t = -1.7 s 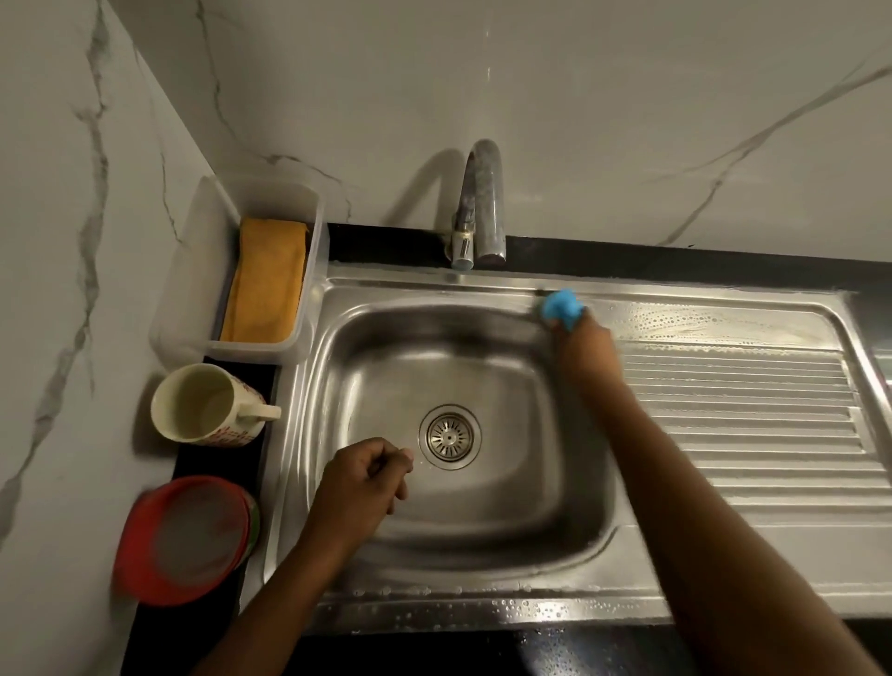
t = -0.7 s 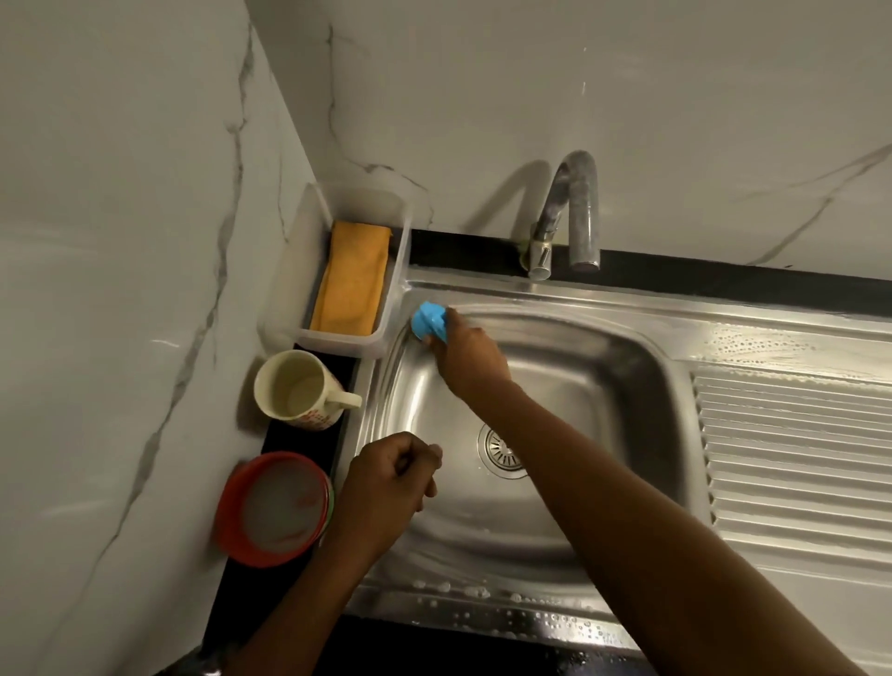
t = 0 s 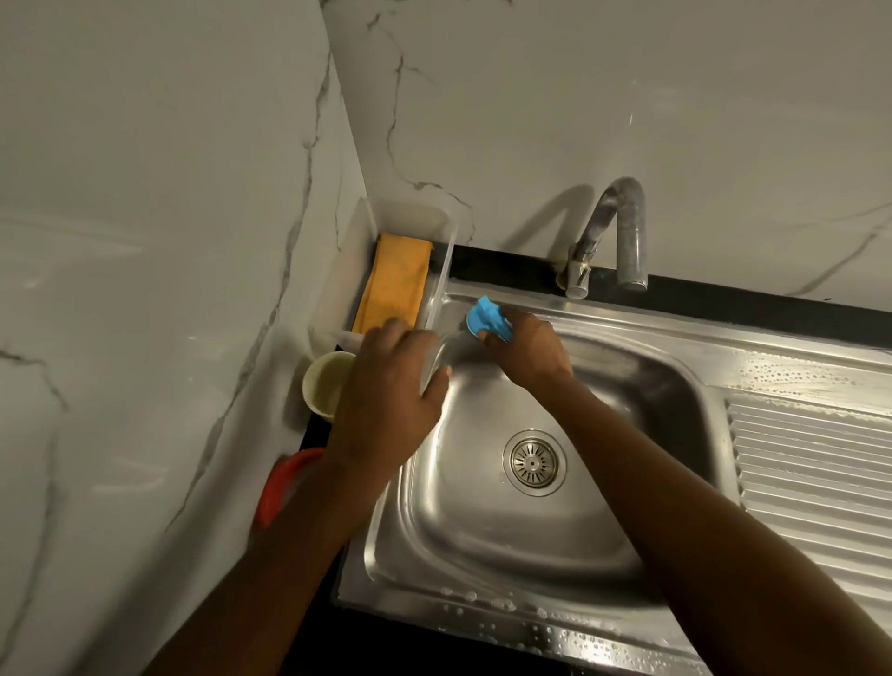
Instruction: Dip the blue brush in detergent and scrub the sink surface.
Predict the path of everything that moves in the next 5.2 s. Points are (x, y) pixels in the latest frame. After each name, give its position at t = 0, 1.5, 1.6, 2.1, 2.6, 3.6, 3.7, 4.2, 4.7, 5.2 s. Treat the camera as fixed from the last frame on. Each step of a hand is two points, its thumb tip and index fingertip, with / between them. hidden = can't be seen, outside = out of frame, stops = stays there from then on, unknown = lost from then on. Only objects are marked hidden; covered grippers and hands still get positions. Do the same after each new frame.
blue scrub brush: (489, 321) (431, 373) (444, 333) (436, 394) (439, 385) (421, 467) (426, 434) (409, 489) (311, 495) (320, 488)
clear plastic container with orange cloth: (386, 279) (379, 252) (379, 251) (383, 250) (390, 268) (392, 278) stops
left hand: (445, 370)/(431, 344) (415, 319)/(399, 325) (410, 334)/(395, 337) (417, 314)/(402, 320) (422, 320)/(412, 314) (414, 344)/(409, 314) (404, 348)/(399, 318) (349, 442)/(352, 432) (300, 552)/(299, 565) (278, 572)/(282, 588)
right hand: (481, 329)/(503, 304) (424, 383)/(442, 347) (439, 342)/(454, 313) (428, 404)/(446, 368) (428, 394)/(444, 362) (412, 481)/(426, 436) (416, 444)/(431, 410) (406, 505)/(410, 451) (312, 499)/(308, 457) (320, 487)/(317, 461)

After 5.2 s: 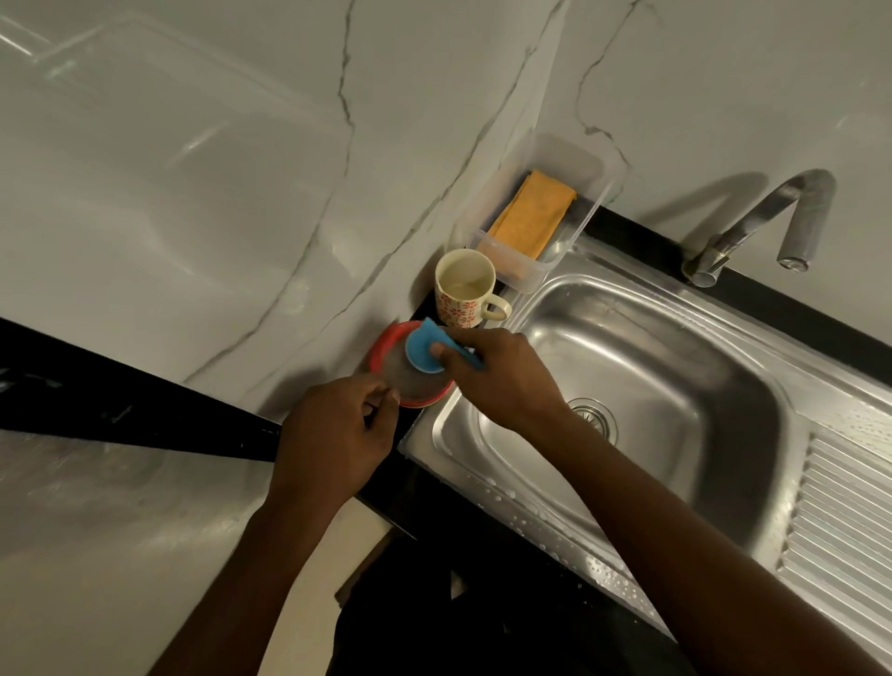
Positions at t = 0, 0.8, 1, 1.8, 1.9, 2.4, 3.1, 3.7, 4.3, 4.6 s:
blue scrub brush: (436, 347) (491, 388) (480, 429) (512, 433) (515, 434) (514, 393) (507, 392) (530, 341) (542, 340) (504, 402)
left hand: (394, 390)/(391, 403) (424, 389)/(418, 399) (436, 389)/(429, 397) (467, 385)/(460, 396) (477, 385)/(470, 399) (512, 386)/(511, 391) (535, 368)/(526, 374) (522, 372)/(519, 376) (519, 372)/(515, 378) (514, 373)/(511, 378)
right hand: (440, 343)/(437, 327) (486, 397)/(497, 364) (483, 436)/(485, 399) (518, 430)/(521, 451) (520, 431)/(524, 456) (515, 384)/(504, 410) (507, 384)/(514, 404) (532, 338)/(533, 357) (544, 330)/(536, 350) (497, 402)/(501, 426)

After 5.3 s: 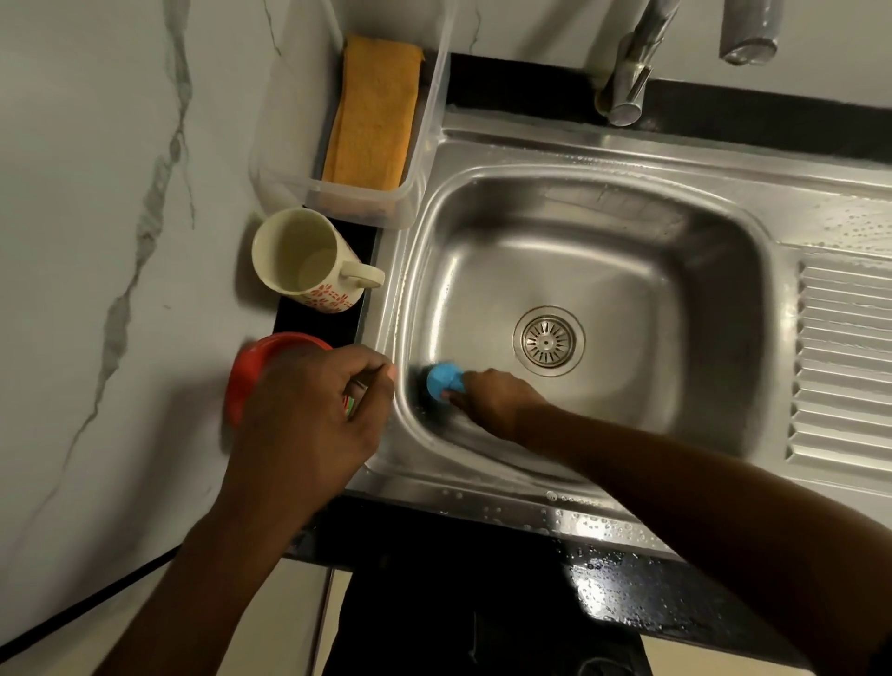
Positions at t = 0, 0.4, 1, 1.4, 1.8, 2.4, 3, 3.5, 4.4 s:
blue scrub brush: (445, 381) (462, 265) (446, 301) (458, 411) (457, 406) (508, 432) (539, 440) (490, 427) (592, 440)
left hand: (393, 368)/(395, 376) (387, 371)/(387, 381) (408, 380)/(410, 388) (420, 391)/(421, 391) (407, 389)/(407, 392) (418, 387)/(422, 391) (440, 381)/(440, 390) (437, 387)/(438, 393) (448, 370)/(448, 382)
right hand: (448, 390)/(465, 389) (465, 266)/(482, 277) (459, 295)/(455, 329) (461, 402)/(496, 421) (457, 397)/(468, 407) (502, 414)/(522, 427) (529, 422)/(551, 436) (488, 413)/(505, 425) (585, 429)/(600, 429)

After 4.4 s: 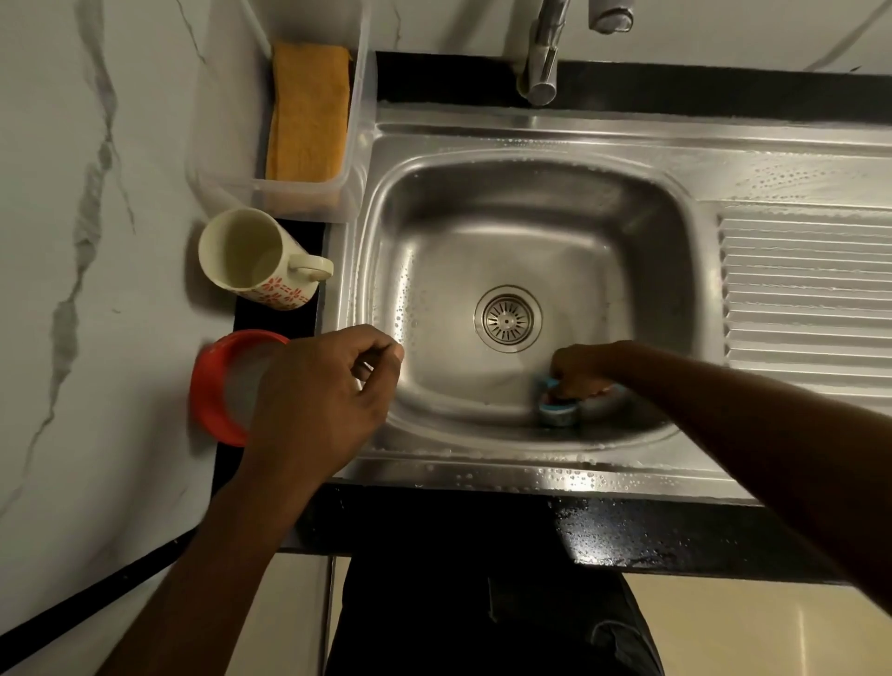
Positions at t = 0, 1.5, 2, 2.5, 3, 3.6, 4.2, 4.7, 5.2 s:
blue scrub brush: (557, 406) (495, 367) (551, 380) (430, 396) (473, 407) (561, 410) (582, 404) (603, 399) (631, 396)
left hand: (398, 342)/(401, 354) (397, 351)/(399, 361) (389, 341)/(389, 353) (401, 351)/(405, 359) (449, 355)/(450, 361) (486, 364)/(482, 372) (476, 365)/(472, 375) (478, 361)/(474, 369) (483, 363)/(480, 370)
right hand: (550, 396)/(564, 395) (494, 375)/(492, 349) (549, 393)/(547, 373) (413, 382)/(431, 385) (470, 392)/(480, 394) (551, 397)/(568, 401) (566, 405)/(563, 397) (594, 391)/(605, 396) (615, 384)/(630, 380)

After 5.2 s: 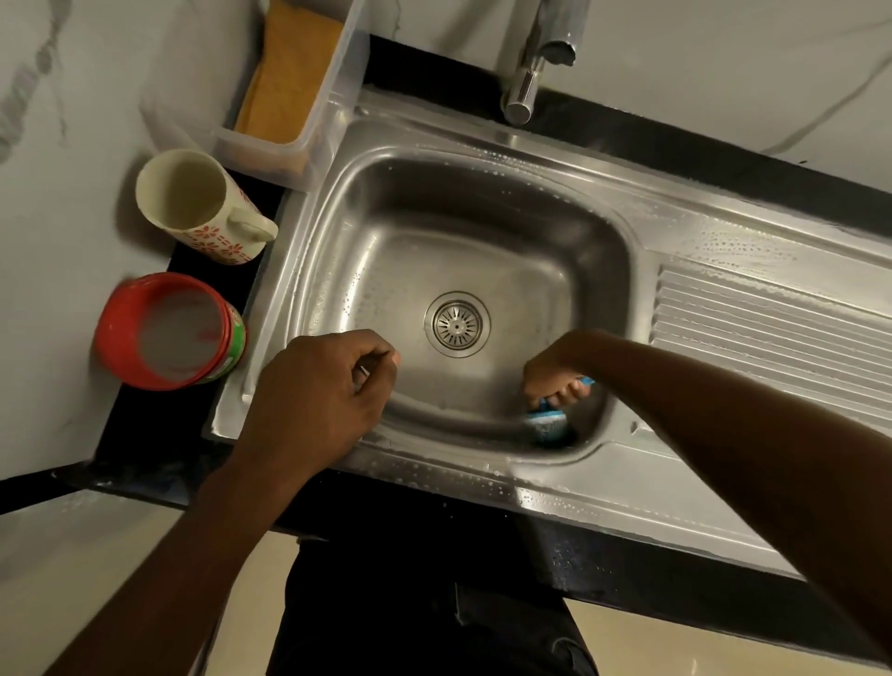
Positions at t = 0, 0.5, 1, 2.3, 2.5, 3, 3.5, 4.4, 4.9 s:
blue scrub brush: (551, 418) (557, 422) (544, 417) (559, 400) (556, 395) (551, 383) (566, 373) (601, 350) (577, 429)
right hand: (540, 405)/(552, 403) (546, 412)/(557, 410) (538, 409)/(547, 411) (555, 395)/(560, 395) (561, 317)/(556, 316) (544, 379)/(540, 371) (526, 406)/(526, 398) (575, 338)/(575, 331) (560, 407)/(552, 388)

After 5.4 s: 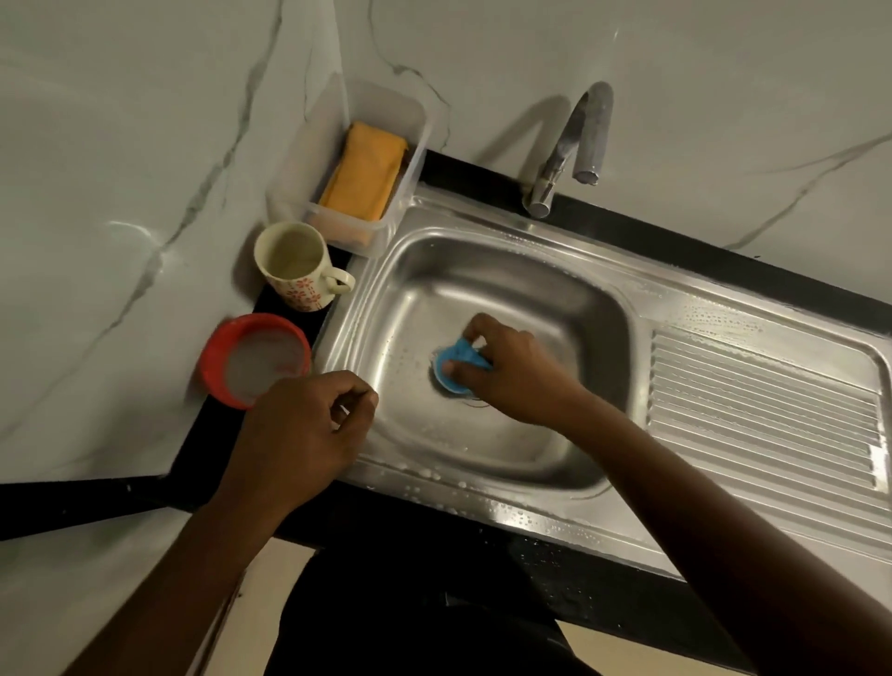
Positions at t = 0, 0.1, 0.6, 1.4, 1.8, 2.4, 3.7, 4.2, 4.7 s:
blue scrub brush: (460, 365) (409, 348) (242, 351) (438, 316) (475, 262) (486, 274) (438, 269) (541, 311) (578, 311)
left hand: (373, 396)/(374, 401) (346, 398)/(348, 396) (240, 402)/(245, 411) (361, 362)/(359, 372) (432, 341)/(427, 356) (428, 346)/(424, 362) (425, 351)/(424, 364) (443, 350)/(438, 363) (426, 352)/(423, 362)
right hand: (446, 364)/(462, 348) (396, 350)/(411, 331) (245, 357)/(255, 333) (428, 321)/(441, 299) (475, 278)/(467, 247) (495, 294)/(478, 261) (450, 285)/(439, 257) (551, 305)/(545, 305) (581, 297)/(575, 298)

